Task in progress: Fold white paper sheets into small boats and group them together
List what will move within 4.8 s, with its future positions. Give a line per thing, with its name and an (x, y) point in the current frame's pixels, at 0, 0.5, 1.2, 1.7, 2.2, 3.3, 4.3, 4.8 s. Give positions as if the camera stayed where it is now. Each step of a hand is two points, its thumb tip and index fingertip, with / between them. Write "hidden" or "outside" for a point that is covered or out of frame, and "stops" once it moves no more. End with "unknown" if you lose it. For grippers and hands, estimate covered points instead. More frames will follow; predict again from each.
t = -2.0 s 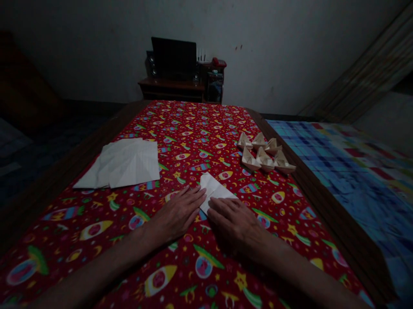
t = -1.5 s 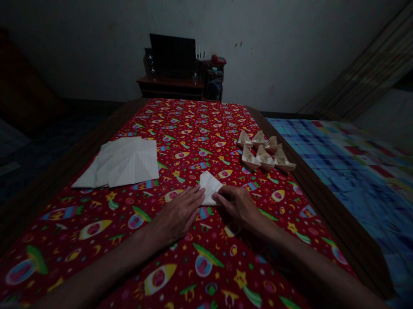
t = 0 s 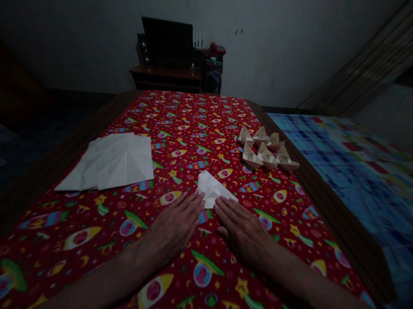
left hand: (197, 220)/(208, 205) (206, 204)/(202, 205) (208, 198)/(212, 179) (207, 191)/(203, 177) (203, 183)/(201, 179) (190, 189)/(196, 189) (205, 209)/(213, 190) (192, 184)/(196, 182)
right hand: (220, 228)/(213, 209) (220, 203)/(226, 204) (224, 201)/(231, 200) (225, 184)/(225, 182) (221, 187)/(223, 180) (229, 195)/(225, 195) (225, 213)/(220, 194) (223, 193)/(225, 195)

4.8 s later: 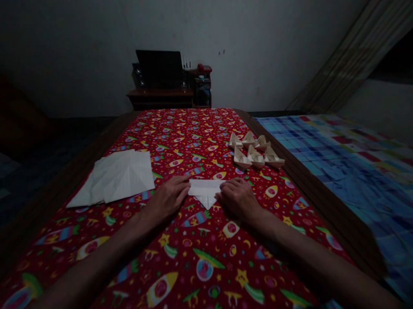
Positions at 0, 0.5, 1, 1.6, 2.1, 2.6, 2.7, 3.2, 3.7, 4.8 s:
folded white paper: (207, 191) (207, 191) (209, 182) (206, 189) (205, 187) (206, 187) (205, 187) (206, 185) (206, 188) (201, 187)
left hand: (189, 189)/(193, 188) (197, 193)/(197, 186) (194, 179)/(193, 183) (193, 198)/(196, 198) (193, 188)/(190, 193) (192, 189)/(187, 187) (193, 189)/(196, 181) (211, 212)/(215, 193) (193, 212)/(198, 194) (188, 197)/(191, 193)
right hand: (218, 194)/(221, 196) (217, 192)/(218, 175) (224, 180)/(223, 182) (220, 196)/(219, 197) (220, 189)/(223, 193) (221, 188)/(227, 193) (221, 188)/(226, 193) (221, 191)/(216, 181) (232, 209)/(217, 196) (209, 194)/(209, 195)

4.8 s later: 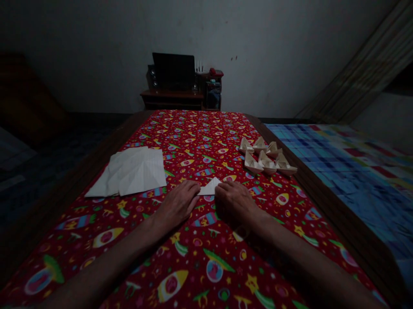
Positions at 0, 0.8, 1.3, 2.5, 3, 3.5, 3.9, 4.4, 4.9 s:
folded white paper: (212, 188) (204, 184) (203, 186) (208, 199) stops
left hand: (199, 196)/(202, 193) (207, 194)/(205, 183) (199, 194)/(202, 198) (205, 208)/(203, 210) (198, 205)/(208, 190) (200, 205)/(205, 190) (196, 204)/(199, 205) (195, 199)/(191, 203) (197, 198)/(196, 197)
right hand: (218, 196)/(218, 197) (217, 192)/(214, 191) (213, 192)/(210, 187) (219, 200)/(219, 201) (213, 205)/(209, 201) (213, 205)/(209, 200) (216, 203)/(214, 205) (215, 197)/(218, 202) (217, 203)/(217, 203)

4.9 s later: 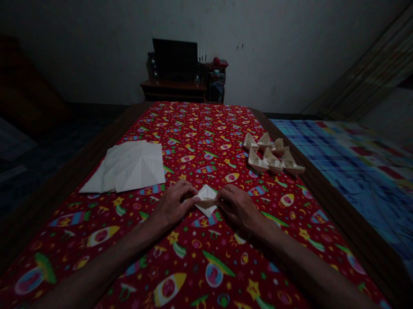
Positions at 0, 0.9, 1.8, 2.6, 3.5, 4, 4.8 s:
folded white paper: (207, 200) (219, 206) (215, 206) (211, 208) (205, 200) stops
left hand: (197, 197)/(197, 196) (214, 193)/(220, 185) (207, 194)/(209, 194) (205, 187)/(199, 196) (196, 180)/(199, 180) (199, 206)/(208, 198) (198, 203)/(199, 206)

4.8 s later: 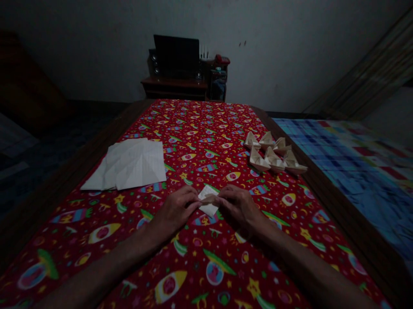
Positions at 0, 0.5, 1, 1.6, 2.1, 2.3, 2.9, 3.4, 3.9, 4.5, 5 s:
folded white paper: (208, 200) (208, 200) (207, 201) (207, 202) (208, 204) (208, 202) (206, 201) (209, 196) (212, 192) (208, 195) (206, 195)
left hand: (199, 201)/(200, 204) (198, 198)/(193, 202) (197, 198)/(193, 203) (196, 201)/(205, 190) (187, 216)/(212, 200) (185, 218)/(209, 201) (185, 200)/(190, 199) (210, 178)/(209, 196) (207, 185)/(207, 168) (203, 206)/(210, 207) (207, 211)/(208, 206)
right hand: (218, 200)/(216, 203) (217, 195)/(222, 201) (214, 195)/(220, 200) (213, 194)/(219, 197) (220, 212)/(206, 201) (229, 218)/(212, 202) (225, 212)/(217, 211) (210, 195)/(214, 200) (221, 179)/(215, 187) (218, 199)/(212, 198) (218, 208)/(209, 199)

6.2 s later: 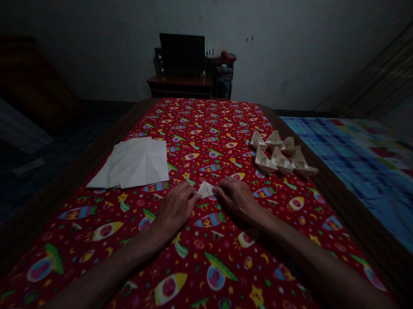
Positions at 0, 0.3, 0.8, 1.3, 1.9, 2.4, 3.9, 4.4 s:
left hand: (199, 194)/(196, 201) (198, 195)/(193, 199) (195, 203)/(213, 191) (196, 212)/(205, 197) (195, 199)/(201, 195) (207, 191)/(202, 193) (206, 181)/(208, 186) (206, 181)/(207, 188)
right hand: (216, 189)/(220, 194) (215, 188)/(221, 192) (215, 187)/(219, 188) (227, 202)/(212, 191) (228, 202)/(218, 191) (227, 199)/(221, 190) (214, 198)/(202, 192) (215, 197)/(204, 190)

